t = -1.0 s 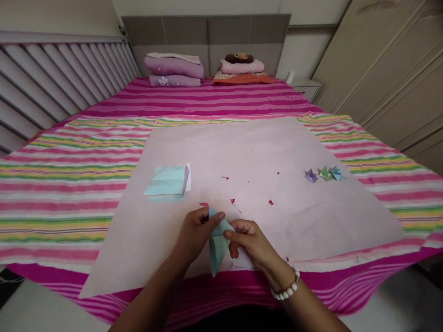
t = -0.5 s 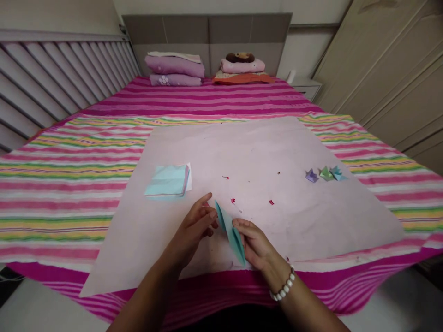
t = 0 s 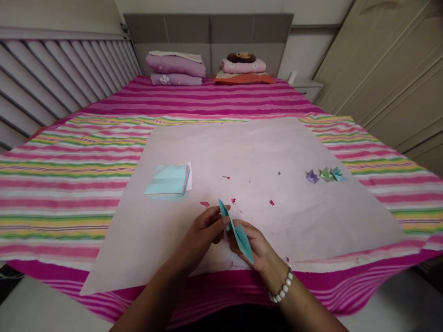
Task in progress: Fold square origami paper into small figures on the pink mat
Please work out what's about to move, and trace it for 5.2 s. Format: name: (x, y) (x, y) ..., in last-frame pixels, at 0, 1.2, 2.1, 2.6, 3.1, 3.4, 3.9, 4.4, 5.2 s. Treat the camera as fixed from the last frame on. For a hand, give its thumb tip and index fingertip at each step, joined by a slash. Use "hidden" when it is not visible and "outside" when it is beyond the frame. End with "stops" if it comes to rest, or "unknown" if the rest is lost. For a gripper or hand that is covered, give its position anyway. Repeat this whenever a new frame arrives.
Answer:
light blue folded origami paper: (237, 232) (232, 211) (238, 221) (237, 231) (239, 232) (239, 225) (233, 219) (241, 220) (240, 221)
left hand: (229, 217)/(232, 209) (221, 209)/(221, 219) (227, 221)/(224, 209) (219, 213)/(222, 208) (218, 215)/(223, 207) (218, 217)/(223, 209) (228, 216)/(229, 219) (234, 213)/(232, 223) (225, 205)/(223, 213)
right hand: (233, 224)/(235, 229) (239, 216)/(238, 237) (232, 225)/(232, 235) (238, 230)/(232, 220) (240, 230)/(233, 221) (236, 225)/(230, 226) (235, 225)/(235, 236) (245, 213)/(242, 225) (267, 205)/(244, 208)

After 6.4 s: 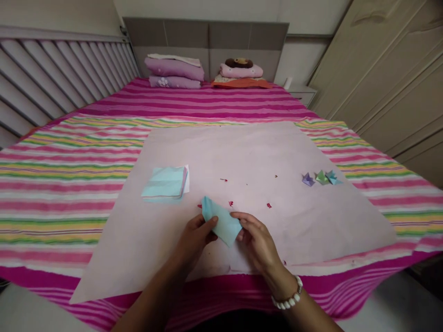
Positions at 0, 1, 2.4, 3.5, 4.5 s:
light blue folded origami paper: (222, 221) (217, 237) (224, 233) (228, 223) (226, 227)
left hand: (220, 216)/(220, 220) (218, 227)/(225, 217) (208, 236)/(214, 217) (221, 232)/(218, 222) (217, 223)/(212, 238)
right hand: (240, 218)/(233, 215) (240, 214)/(232, 205) (233, 219)/(235, 217) (228, 225)/(229, 224) (230, 238)/(230, 232)

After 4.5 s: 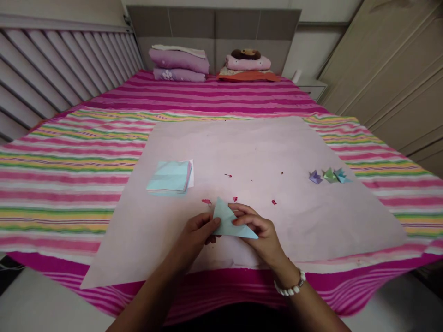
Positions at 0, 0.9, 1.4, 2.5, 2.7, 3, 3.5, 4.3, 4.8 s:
light blue folded origami paper: (230, 222) (230, 215) (228, 213) (228, 219) (228, 217) (231, 217) (220, 216) (218, 220) (229, 212)
left hand: (222, 218)/(216, 232) (217, 217)/(221, 206) (220, 218)/(222, 220) (219, 213)/(215, 227) (215, 211)/(212, 227) (218, 213)/(218, 225) (215, 211)/(219, 225) (225, 231)/(224, 238) (214, 215)/(216, 206)
right hand: (235, 232)/(235, 227) (238, 215)/(238, 220) (239, 209)/(238, 226) (235, 212)/(232, 216) (234, 214)/(230, 215) (236, 212)/(234, 212) (234, 215)/(227, 210) (234, 215)/(238, 212) (238, 207)/(245, 212)

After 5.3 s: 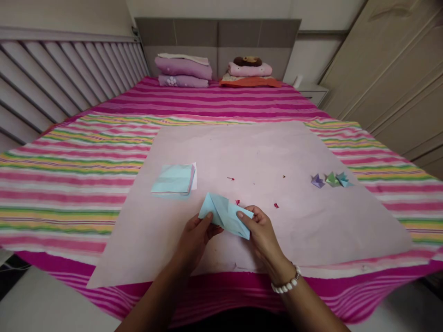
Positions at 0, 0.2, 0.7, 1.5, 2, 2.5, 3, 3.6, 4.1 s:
light blue folded origami paper: (226, 215) (225, 214) (223, 217) (224, 239) (223, 240) (227, 239) (232, 235) (232, 234) (234, 231)
left hand: (216, 212)/(218, 214) (220, 215)/(221, 214) (214, 209)/(221, 208) (224, 222)/(231, 226) (218, 222)/(224, 218) (219, 229)/(227, 216) (217, 247)/(231, 229) (225, 246)/(232, 228) (226, 237)/(230, 220)
right hand: (238, 212)/(244, 216) (236, 213)/(239, 205) (231, 215)/(240, 218) (232, 213)/(229, 209) (241, 219)/(239, 215) (232, 220)/(233, 201) (234, 218)/(236, 200) (232, 219)/(234, 202) (230, 220)/(230, 210)

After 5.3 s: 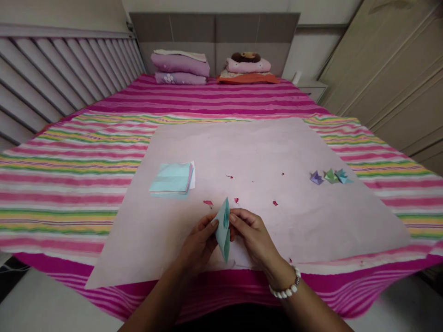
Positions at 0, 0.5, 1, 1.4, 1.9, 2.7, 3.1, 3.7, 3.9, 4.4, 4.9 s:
light blue folded origami paper: (224, 229) (224, 227) (224, 225) (230, 218) (239, 218) (233, 220) (237, 216) (243, 219) (244, 224) (241, 229) (239, 233)
left hand: (221, 220)/(226, 218) (220, 219)/(223, 218) (220, 217)/(223, 218) (221, 212)/(223, 211) (235, 230)/(230, 213) (226, 216)/(225, 216) (228, 213)/(223, 209) (237, 217)/(234, 211) (237, 219)/(235, 212) (232, 223)/(230, 216) (229, 229)/(226, 221)
right hand: (229, 215)/(223, 215) (228, 219)/(225, 207) (227, 218)/(225, 218) (243, 203)/(235, 211) (236, 211)/(234, 208) (236, 211)/(233, 211) (246, 210)/(241, 214) (253, 212)/(245, 214) (250, 213)/(245, 213) (242, 217)/(240, 217) (242, 224)/(242, 226)

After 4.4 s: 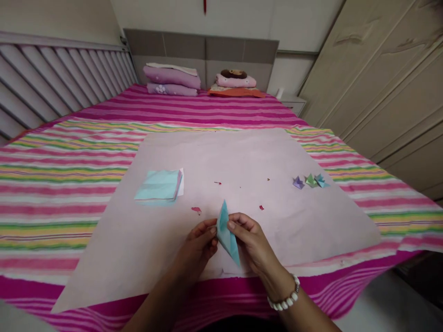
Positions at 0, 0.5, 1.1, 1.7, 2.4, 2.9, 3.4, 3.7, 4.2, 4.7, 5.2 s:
light blue folded origami paper: (227, 233) (225, 237) (204, 227) (204, 223) (209, 224) (205, 228) (205, 247) (209, 230) (210, 230) (202, 228) (197, 235)
left hand: (218, 228)/(218, 221) (216, 234)/(213, 227) (193, 227)/(193, 226) (198, 231)/(196, 234) (205, 233)/(195, 233) (200, 227)/(203, 223) (205, 236)/(200, 242) (199, 233)/(199, 220) (202, 235)/(202, 229) (188, 228)/(192, 228) (188, 228)/(189, 230)
right hand: (227, 221)/(226, 221) (228, 228)/(228, 231) (205, 228)/(204, 231) (208, 216)/(208, 222) (213, 218)/(212, 222) (202, 230)/(212, 206) (213, 228)/(213, 216) (222, 217)/(222, 216) (223, 219)/(227, 217) (219, 225)/(218, 222) (213, 240)/(210, 226)

